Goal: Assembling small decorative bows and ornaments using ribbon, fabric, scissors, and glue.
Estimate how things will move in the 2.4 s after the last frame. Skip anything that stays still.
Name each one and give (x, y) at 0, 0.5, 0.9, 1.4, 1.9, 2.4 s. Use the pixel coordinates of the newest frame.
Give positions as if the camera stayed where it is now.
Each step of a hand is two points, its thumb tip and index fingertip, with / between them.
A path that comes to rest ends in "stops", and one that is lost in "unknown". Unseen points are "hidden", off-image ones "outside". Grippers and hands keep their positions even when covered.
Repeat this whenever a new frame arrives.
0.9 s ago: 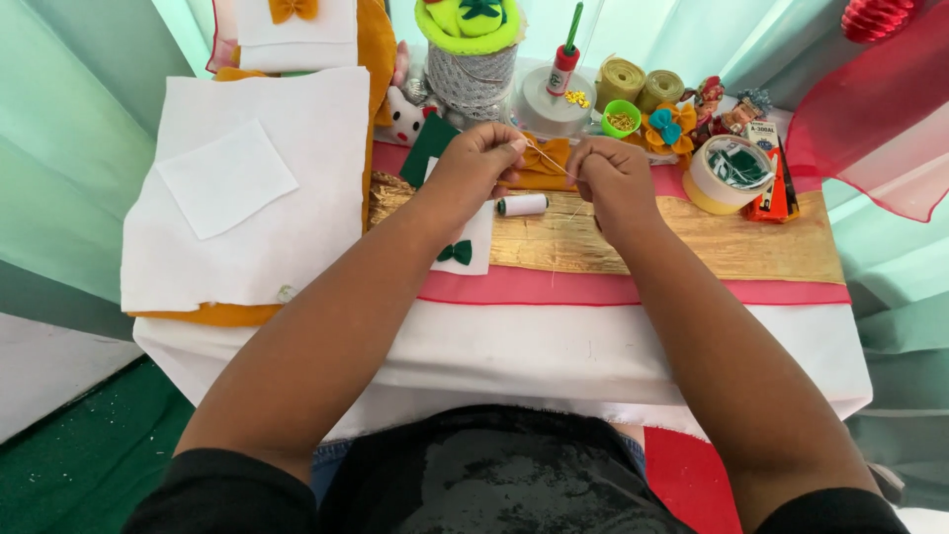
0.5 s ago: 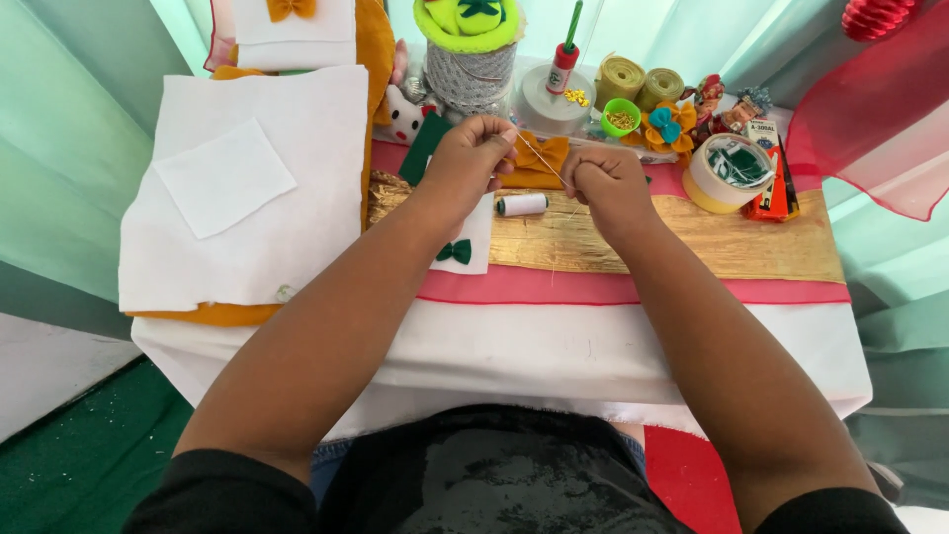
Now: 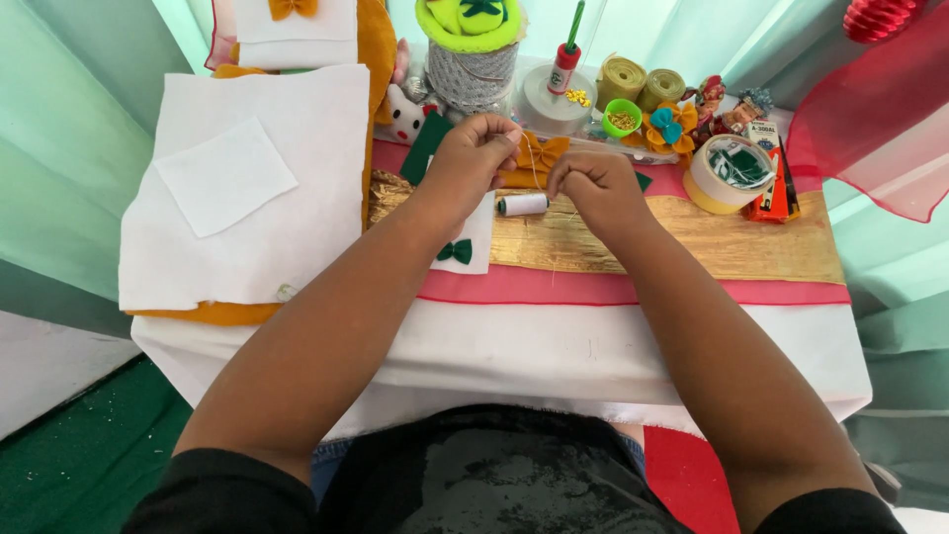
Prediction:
thin white sewing thread: (534, 166) (539, 159) (535, 168) (537, 157) (542, 167) (553, 169)
left hand: (515, 135)/(519, 136) (531, 154)/(535, 152) (531, 156)/(534, 156) (517, 132)/(521, 131) (533, 149)/(535, 144) (550, 177)/(556, 174)
right hand: (564, 180)/(545, 190) (545, 160)/(545, 152) (542, 182)/(540, 178) (549, 174)/(544, 163) (557, 171)/(551, 169) (558, 152)/(563, 150)

